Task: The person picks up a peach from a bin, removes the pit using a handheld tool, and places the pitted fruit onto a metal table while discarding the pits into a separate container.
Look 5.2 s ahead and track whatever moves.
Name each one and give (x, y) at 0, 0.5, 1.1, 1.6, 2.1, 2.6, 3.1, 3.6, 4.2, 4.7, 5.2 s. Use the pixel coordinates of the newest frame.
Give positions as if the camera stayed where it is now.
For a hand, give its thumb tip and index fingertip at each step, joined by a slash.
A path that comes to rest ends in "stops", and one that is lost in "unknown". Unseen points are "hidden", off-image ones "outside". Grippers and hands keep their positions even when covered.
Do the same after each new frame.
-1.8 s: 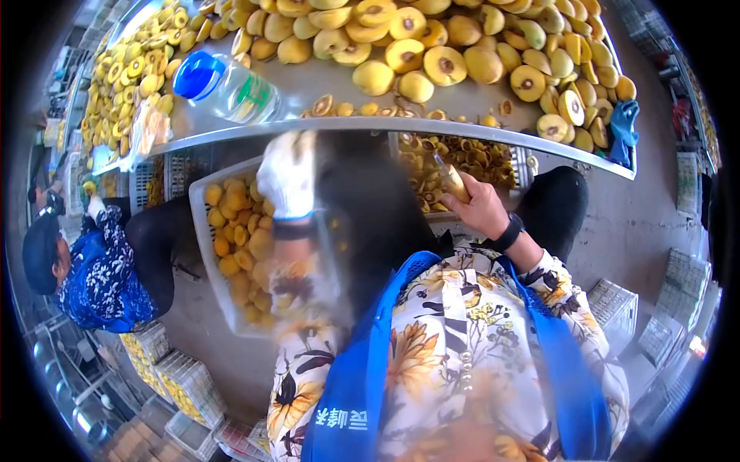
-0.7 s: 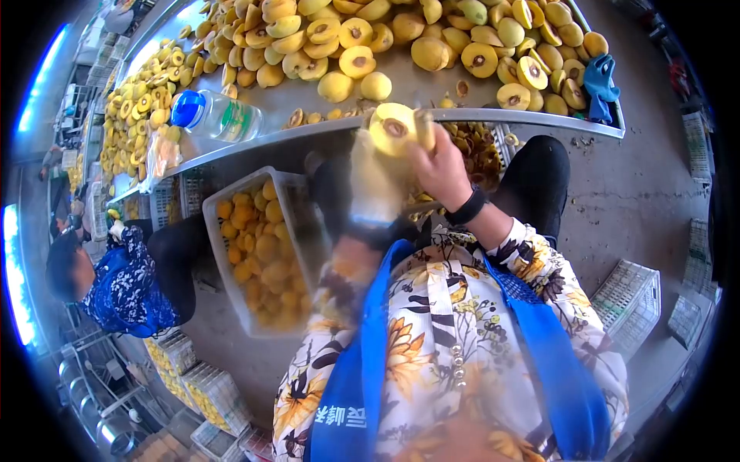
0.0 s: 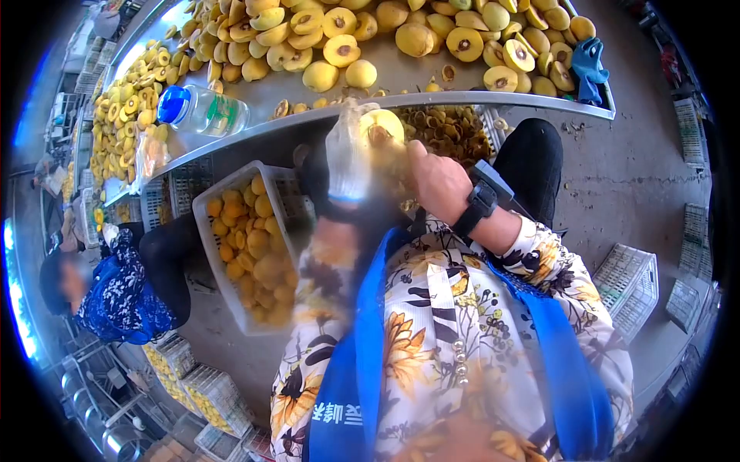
wooden-handled pitting tool: (397, 154) (391, 166) (386, 175) (419, 140) (388, 157) (370, 154) (394, 150) (401, 127) (396, 138) (387, 145) (392, 152)
yellow peach half: (380, 133) (376, 140) (375, 144) (350, 150) (226, 201) hidden hidden hidden hidden hidden hidden
yellow peach half: (320, 76) (320, 76) (320, 76) (320, 76) (320, 76) (320, 76) (327, 75) (323, 90) (377, 122) (372, 126) (369, 138)
left hand: (348, 104)/(376, 108) (355, 125)/(362, 116) (363, 116)/(368, 123) (314, 132)/(334, 130) (232, 188)/(229, 192) (236, 198)/(238, 192) (319, 77)/(306, 68) (286, 73)/(325, 77) (342, 110)/(368, 100) (342, 103)/(372, 103) (359, 101)/(383, 108)
right hand: (416, 173)/(419, 158) (393, 186)/(397, 172) (386, 202)/(383, 195) (414, 159)/(407, 154) (385, 182)/(385, 178) (364, 178)/(366, 175) (390, 170)/(388, 161) (399, 150)/(404, 129) (409, 166)/(418, 152) (399, 174)/(408, 156) (404, 174)/(407, 162)

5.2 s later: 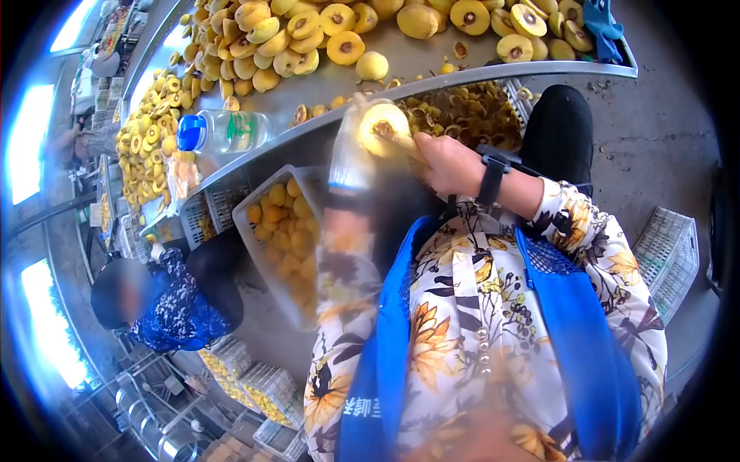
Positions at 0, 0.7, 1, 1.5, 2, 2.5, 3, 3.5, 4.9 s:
wooden-handled pitting tool: (404, 143) (400, 152) (399, 159) (422, 148) (418, 163) (396, 170) (418, 150) (448, 104) (396, 176)
yellow peach half: (383, 129) (396, 126) (397, 126) (303, 182) (279, 196) hidden hidden hidden hidden
yellow peach half: (345, 47) (345, 47) (345, 47) (345, 47) (345, 47) (345, 47) (345, 47) (348, 46) (374, 146)
left hand: (357, 98)/(385, 100) (366, 110)/(387, 111) (367, 105)/(384, 108) (263, 197)/(289, 172) (277, 192)/(265, 192) (282, 186)/(279, 184) (295, 82)/(285, 81) (354, 54)/(337, 39) (343, 132)/(349, 129)
right hand: (420, 164)/(421, 151) (410, 181)/(412, 176) (403, 189)/(402, 186) (422, 165)/(429, 154) (416, 179)/(424, 170) (398, 185)/(387, 163) (415, 169)/(425, 156) (437, 124)/(439, 119) (392, 193)/(399, 175)

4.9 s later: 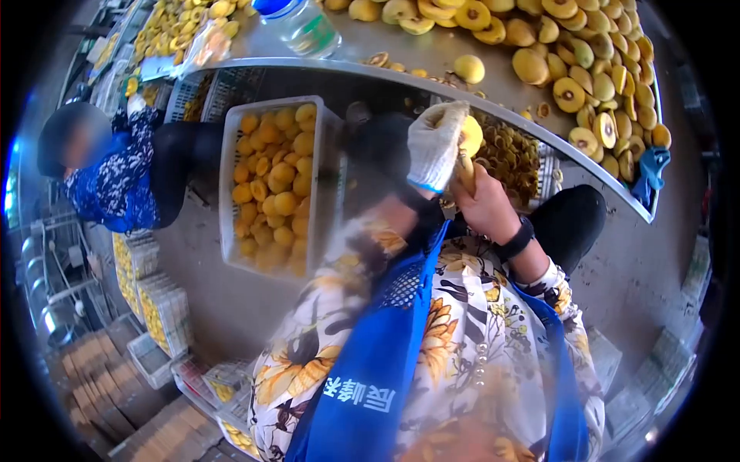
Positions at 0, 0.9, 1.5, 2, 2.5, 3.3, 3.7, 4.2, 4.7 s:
wooden-handled pitting tool: (465, 170) (493, 138) (467, 127) (491, 131) (522, 143) (482, 148) (474, 159) (470, 146) (464, 147)
yellow peach half: (467, 136) (259, 120) hidden hidden hidden hidden hidden hidden hidden
yellow peach half: (468, 69) (468, 69) (468, 69) (468, 69) (487, 58) (482, 122) (474, 126) (430, 95) (275, 140)
left hand: (462, 108)/(463, 110) (261, 109)/(251, 113) (279, 131)/(280, 131) (358, 55)/(349, 50) (505, 67)/(494, 55) (481, 83)/(495, 104) (469, 97)/(474, 103) (398, 69)/(418, 76) (281, 142)/(282, 138)
right hand: (455, 182)/(466, 171) (486, 145)/(479, 150) (452, 142)/(455, 146) (472, 145)/(476, 147) (509, 154)/(515, 144) (487, 176)/(496, 163) (469, 172)/(474, 164) (466, 168)/(460, 160) (451, 166)/(453, 165)

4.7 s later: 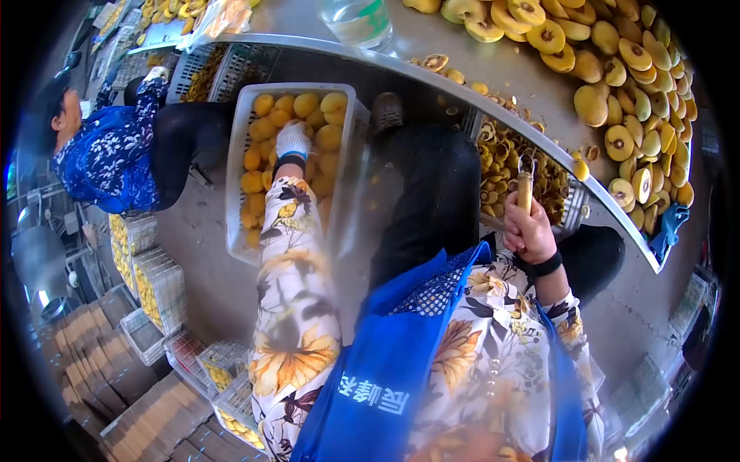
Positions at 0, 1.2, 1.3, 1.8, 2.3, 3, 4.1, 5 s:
wooden-handled pitting tool: (525, 189) (603, 224) (605, 210) (574, 193) (559, 196) (553, 196) (552, 203) (540, 211)
yellow peach half: (591, 105) (602, 130) (594, 139) (570, 173) (548, 169) (549, 174) (546, 173) (537, 174)
left hand: (304, 132)/(306, 128) (621, 141)/(613, 115) (612, 136)/(609, 121) (584, 170)/(579, 148) (561, 172)/(559, 153) (565, 162)/(568, 159) (564, 159)/(562, 150) (556, 148)/(554, 154)
right hand: (509, 207)/(509, 204) (591, 231)/(597, 224) (594, 223)/(601, 213) (565, 224)/(576, 220) (551, 226)/(564, 220) (544, 225)/(555, 221) (544, 226)/(548, 221) (523, 241)/(523, 232)

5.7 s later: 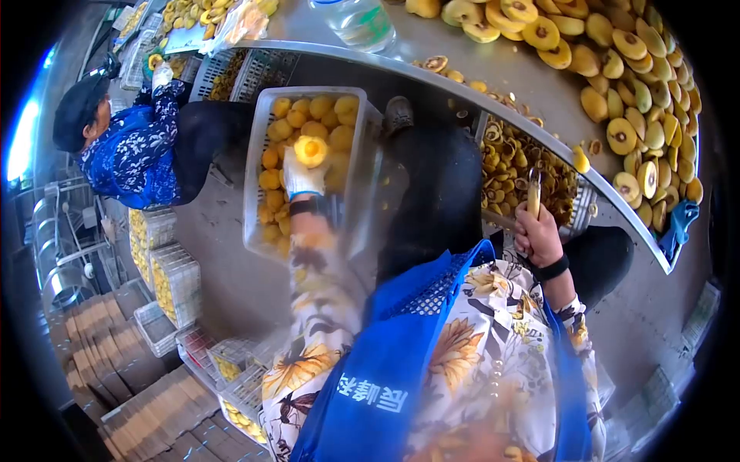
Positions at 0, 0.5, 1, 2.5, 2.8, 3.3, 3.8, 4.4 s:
wooden-handled pitting tool: (533, 196) (501, 187) (550, 196) (601, 195) (578, 195) (562, 205) (546, 206) (526, 189)
yellow peach half: (310, 151) (314, 108) hidden hidden hidden hidden hidden hidden
yellow peach half: (626, 187) (626, 187) (626, 187) (580, 176) (580, 174) (572, 180) (540, 157) (317, 113)
left hand: (292, 142)/(304, 139) (325, 126)/(319, 113) (391, 88)/(369, 85) (592, 161)/(590, 154) (582, 155)/(587, 154) (582, 158)/(583, 161) (530, 128)/(541, 138) (308, 100)/(308, 99)
right hand: (520, 212)/(522, 212) (489, 204)/(492, 203) (538, 211)/(540, 209) (591, 207)/(598, 198) (567, 227)/(580, 221) (553, 230)/(562, 221) (533, 229)/(529, 220) (510, 206)/(512, 203)

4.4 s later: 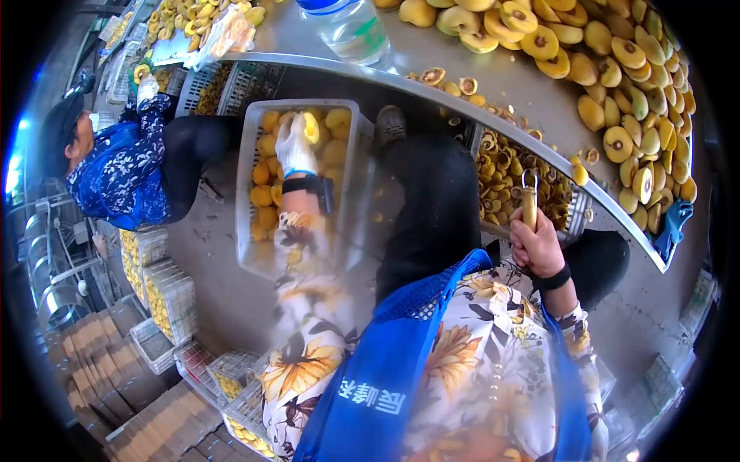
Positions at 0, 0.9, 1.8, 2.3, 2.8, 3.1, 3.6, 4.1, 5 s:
wooden-handled pitting tool: (530, 206) (480, 195) (581, 213) (622, 263) (631, 221) (576, 208) (568, 218) (555, 227) (545, 236)
yellow peach half: (617, 143) (617, 143) (617, 143) (629, 147) (616, 206) (553, 178) (572, 202) (560, 205) (554, 198)
left hand: (298, 115)/(298, 114) (324, 112)/(313, 108) (537, 91)/(527, 77) (634, 171)/(633, 144) (614, 231)/(625, 197) (569, 190)/(568, 173) (587, 205)/(582, 186) (584, 195)/(578, 194) (569, 182)/(562, 190)
right hand: (514, 224)/(515, 220) (469, 215)/(472, 210) (557, 218)/(560, 205) (612, 268)/(615, 258) (621, 225)/(613, 204) (566, 232)/(579, 216) (559, 246)/(573, 241) (547, 252)/(554, 245) (527, 260)/(530, 252)

